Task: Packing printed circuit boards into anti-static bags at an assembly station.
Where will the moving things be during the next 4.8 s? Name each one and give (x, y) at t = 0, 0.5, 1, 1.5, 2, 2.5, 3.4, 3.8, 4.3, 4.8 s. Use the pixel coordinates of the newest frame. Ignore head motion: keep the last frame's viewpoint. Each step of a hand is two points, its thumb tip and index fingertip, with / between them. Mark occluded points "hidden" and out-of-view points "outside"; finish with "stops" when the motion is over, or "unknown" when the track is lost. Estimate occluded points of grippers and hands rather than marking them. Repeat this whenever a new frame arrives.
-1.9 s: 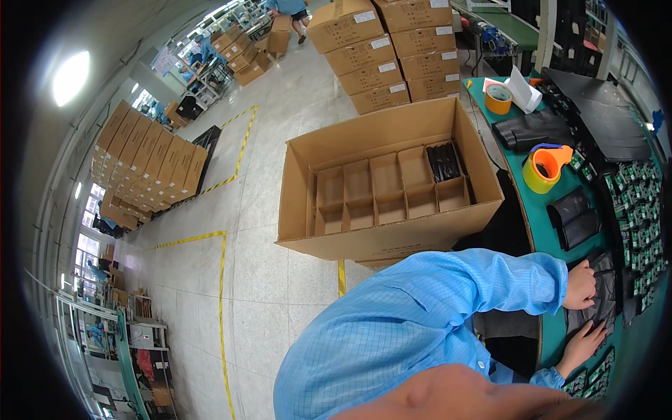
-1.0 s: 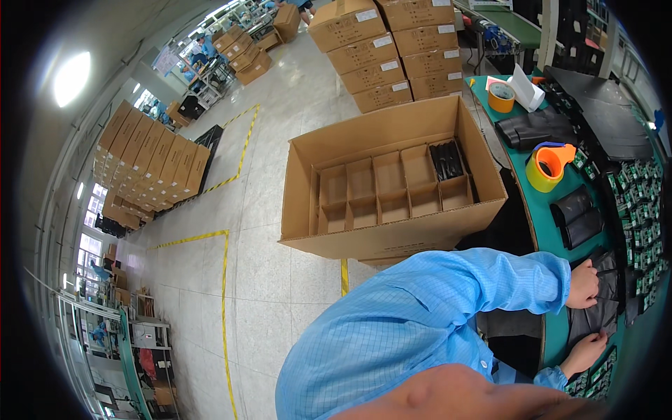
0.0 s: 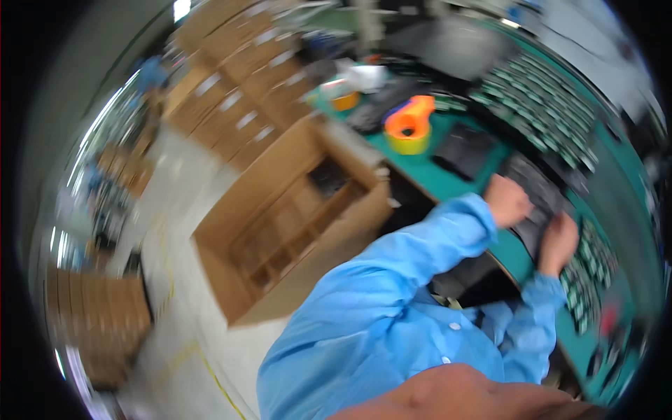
left hand: (530, 211)/(520, 210) (524, 209)/(532, 195) (521, 212)/(525, 204) (521, 212)/(524, 204) unknown
right hand: (559, 221)/(562, 219) (451, 231)/(468, 210) (453, 234)/(469, 215) (453, 236)/(471, 216) (454, 238)/(472, 217) (414, 409)/(382, 390) (523, 350)/(490, 324) (566, 378)/(557, 357) (479, 222)/(502, 200) (478, 220)/(500, 200)

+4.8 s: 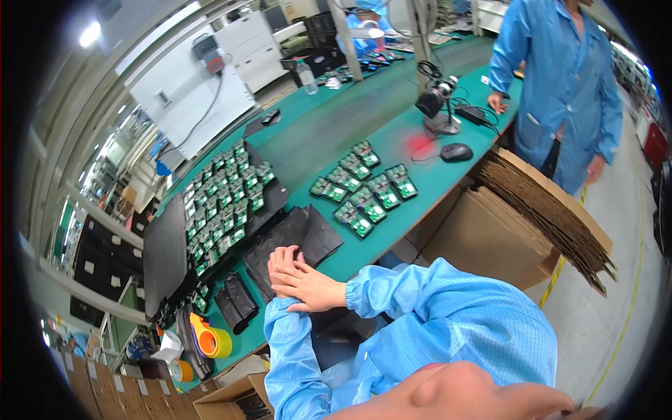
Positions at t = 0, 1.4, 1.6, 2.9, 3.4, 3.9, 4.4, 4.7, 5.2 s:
left hand: (300, 257)/(294, 249) (286, 256)/(286, 256) (289, 257)/(287, 256) (301, 260)/(301, 247) (307, 260)/(302, 253) (306, 260)/(302, 256) (307, 261)/(303, 257) (303, 260)/(301, 256) (300, 259)/(293, 247)

